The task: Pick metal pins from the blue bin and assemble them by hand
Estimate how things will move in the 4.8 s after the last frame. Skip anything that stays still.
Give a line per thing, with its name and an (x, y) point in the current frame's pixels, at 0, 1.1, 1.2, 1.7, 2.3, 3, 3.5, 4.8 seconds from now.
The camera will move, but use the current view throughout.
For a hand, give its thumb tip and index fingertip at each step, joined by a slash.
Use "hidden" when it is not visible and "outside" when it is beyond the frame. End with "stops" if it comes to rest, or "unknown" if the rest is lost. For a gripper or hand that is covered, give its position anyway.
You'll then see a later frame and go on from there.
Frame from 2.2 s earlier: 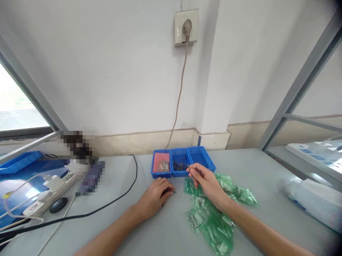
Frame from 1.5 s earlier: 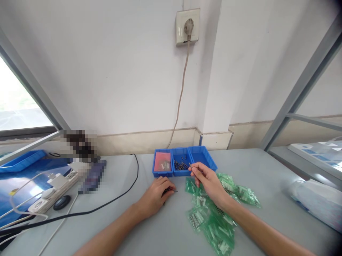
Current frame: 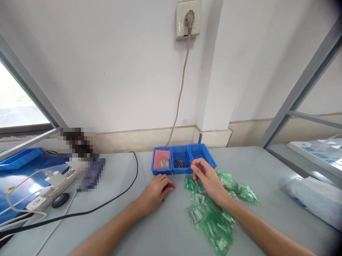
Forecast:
thin metal pin: (174, 187) hidden hidden (175, 187) (178, 187) (178, 180) (182, 175) (186, 169)
right hand: (191, 164)/(192, 167) (193, 162)/(191, 160) (189, 166)/(187, 166) (180, 191)/(177, 194) (181, 187)/(178, 191) (185, 182)/(178, 183) (188, 175)/(183, 177) (189, 170)/(187, 173)

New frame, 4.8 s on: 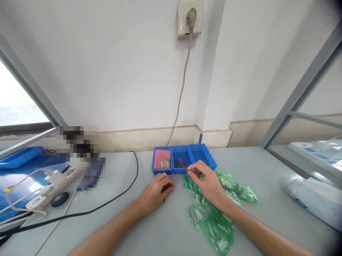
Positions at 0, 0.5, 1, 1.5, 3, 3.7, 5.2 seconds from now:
thin metal pin: (186, 169) (187, 166) (187, 165) (183, 178) hidden hidden hidden
pile of metal pins: (165, 188) (165, 188) (165, 188) (165, 188) hidden (163, 190) (175, 187)
left hand: (173, 187)/(173, 189) (172, 187)/(173, 190) (173, 188)/(174, 190) (173, 188)/(173, 190) (172, 184)/(176, 185) (169, 212)/(167, 183) (176, 192)/(176, 188)
right hand: (190, 170)/(188, 173) (190, 167)/(187, 171) (190, 168)/(190, 169) (185, 178)/(186, 180) (192, 165)/(191, 160) (186, 177)/(182, 176) (183, 187)/(182, 188)

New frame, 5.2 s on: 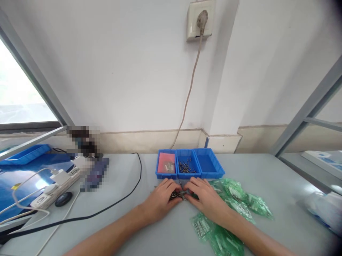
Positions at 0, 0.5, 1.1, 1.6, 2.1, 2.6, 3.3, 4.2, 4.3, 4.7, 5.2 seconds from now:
thin metal pin: hidden (186, 187) (190, 182) (186, 184) (193, 174) (192, 172) (195, 171) (196, 170) (196, 170) stops
right hand: (187, 193)/(187, 194) (190, 188)/(189, 194) (196, 182)/(190, 184) (192, 183)/(187, 185) (198, 174)/(193, 175) (195, 175)/(193, 172) (198, 171)/(195, 175) (199, 170)/(194, 175) (199, 171)/(196, 174) (198, 171)/(201, 174) (201, 169)/(199, 170)

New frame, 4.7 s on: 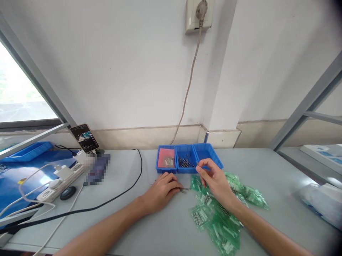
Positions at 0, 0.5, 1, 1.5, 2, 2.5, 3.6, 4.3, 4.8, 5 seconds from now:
thin metal pin: hidden hidden hidden hidden hidden hidden hidden hidden (181, 191) (185, 181)
left hand: (179, 189)/(183, 189) (180, 190)/(183, 189) (180, 190)/(182, 189) (180, 189)/(181, 190) (179, 190)/(180, 190) (179, 189)/(179, 191) (178, 190)/(177, 191) (177, 189)/(176, 189) (176, 187)/(175, 185) (178, 187)/(175, 185)
right hand: (197, 165)/(200, 168) (200, 163)/(198, 165) (199, 164)/(197, 165) (192, 171)/(197, 173) (197, 166)/(194, 171) (193, 171)/(192, 173) (185, 190)/(185, 192) (184, 198)/(181, 197) (186, 190)/(185, 195) (189, 181)/(187, 183)

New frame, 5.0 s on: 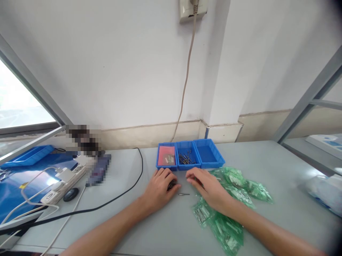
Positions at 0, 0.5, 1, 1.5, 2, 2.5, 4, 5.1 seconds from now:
thin metal pin: (186, 178) (189, 169) (191, 168) (195, 162) (194, 163) (194, 164) (193, 163) (193, 165)
pile of metal pins: (172, 186) (175, 189) (175, 192) (172, 191) hidden hidden hidden hidden
left hand: (179, 185)/(176, 183) (189, 201)/(181, 184) (184, 192)/(183, 192) (176, 187)/(182, 188) (171, 187)/(182, 187) (171, 187)/(180, 187) (173, 184)/(182, 185) (174, 184)/(182, 185)
right hand: (190, 179)/(188, 181) (194, 170)/(190, 171) (195, 169)/(191, 169) (198, 164)/(195, 162) (198, 162)/(194, 164) (197, 162)/(194, 165) (196, 168)/(193, 161) (197, 166)/(193, 166)

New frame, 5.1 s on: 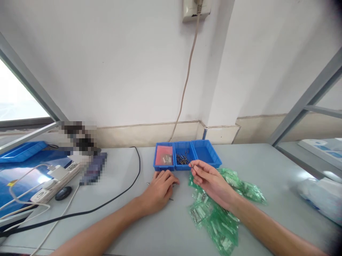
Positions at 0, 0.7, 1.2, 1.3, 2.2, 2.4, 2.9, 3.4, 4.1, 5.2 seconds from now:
thin metal pin: hidden hidden hidden hidden hidden hidden hidden hidden (180, 185) (185, 173)
right hand: (195, 166)/(190, 166) (193, 166)/(189, 167) (189, 172)/(190, 169) (192, 168)/(193, 167) (191, 170)/(191, 166) (190, 170)/(192, 170) (196, 161)/(195, 163) (186, 177)/(183, 179) (182, 184)/(179, 188) (189, 171)/(190, 176)

